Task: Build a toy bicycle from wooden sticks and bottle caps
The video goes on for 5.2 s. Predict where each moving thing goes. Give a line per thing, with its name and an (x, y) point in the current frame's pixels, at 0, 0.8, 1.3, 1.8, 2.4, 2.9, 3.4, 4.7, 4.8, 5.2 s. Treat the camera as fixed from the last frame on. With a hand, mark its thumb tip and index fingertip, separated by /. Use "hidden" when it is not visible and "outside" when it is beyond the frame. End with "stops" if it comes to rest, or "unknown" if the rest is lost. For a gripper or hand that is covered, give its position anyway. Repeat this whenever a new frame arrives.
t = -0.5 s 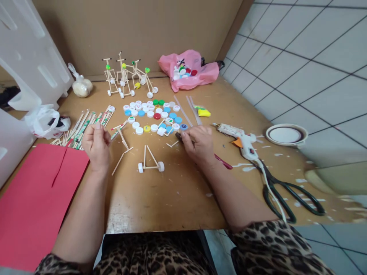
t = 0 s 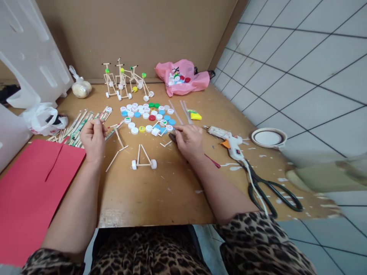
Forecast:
stick fork with single cap wheel: (159, 129) (159, 129) (159, 129) (159, 129) (159, 129) (159, 129) (157, 130) (130, 135) (130, 135) (117, 128)
left hand: (101, 115)/(103, 124) (104, 117)/(106, 130) (105, 124)/(106, 124) (106, 126)/(106, 128) (112, 129)/(112, 131) (114, 127)/(114, 128) (119, 128)/(119, 128) (133, 129)/(126, 130) (132, 129)/(126, 130) (110, 118)/(107, 122)
right hand: (174, 130)/(170, 130) (173, 126)/(172, 131) (176, 125)/(173, 129) (172, 122)/(168, 125) (170, 125)/(168, 127) (166, 124)/(165, 126) (164, 123)/(162, 127) (136, 129)/(135, 127) (136, 128)/(135, 128) (135, 131)/(133, 131)

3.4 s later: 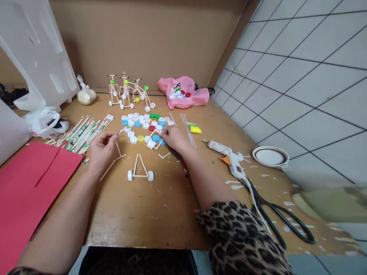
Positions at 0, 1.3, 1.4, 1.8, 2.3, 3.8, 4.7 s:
stick fork with single cap wheel: (155, 141) (127, 143) (127, 144) (114, 135) (105, 129) (122, 140) (122, 141)
stick frame with crossbars at both ends: (118, 148) (118, 148) (118, 148) (118, 148) (115, 146) (125, 133) (122, 138)
left hand: (117, 135)/(117, 136) (130, 138)/(124, 138) (130, 137)/(123, 137) (108, 125)/(105, 128) (96, 120)/(95, 124) (123, 136)/(120, 136) (122, 137)/(123, 137)
right hand: (163, 134)/(161, 138) (134, 137)/(133, 135) (134, 137)/(133, 137) (133, 139)/(131, 139) (121, 152)/(121, 152) (140, 133)/(143, 136) (134, 140)/(138, 142)

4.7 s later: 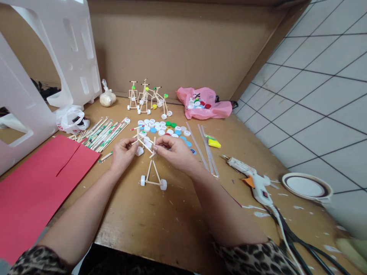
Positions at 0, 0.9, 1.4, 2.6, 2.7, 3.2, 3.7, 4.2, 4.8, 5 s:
stick fork with single cap wheel: (139, 145) (139, 148) (140, 149) (139, 147) (140, 148) (144, 152) stops
stick frame with crossbars at both ends: (146, 144) (146, 144) (146, 144) (141, 141) (142, 142) (149, 150) (150, 152) (148, 152) stops
left hand: (139, 142)/(138, 141) (140, 142)/(138, 142) (140, 142)/(139, 142) (136, 140)/(137, 140) (139, 142)/(139, 141) (144, 146)/(144, 146) (146, 150)/(145, 148) (147, 149)/(146, 148) (146, 151)/(144, 145) (147, 151)/(143, 146)
right hand: (152, 146)/(155, 149) (151, 149)/(154, 152) (153, 144)/(155, 148) (195, 124)/(194, 124) (186, 128)/(184, 122) (143, 140)/(141, 140) (146, 143)/(146, 144) (144, 143)/(143, 144) stops

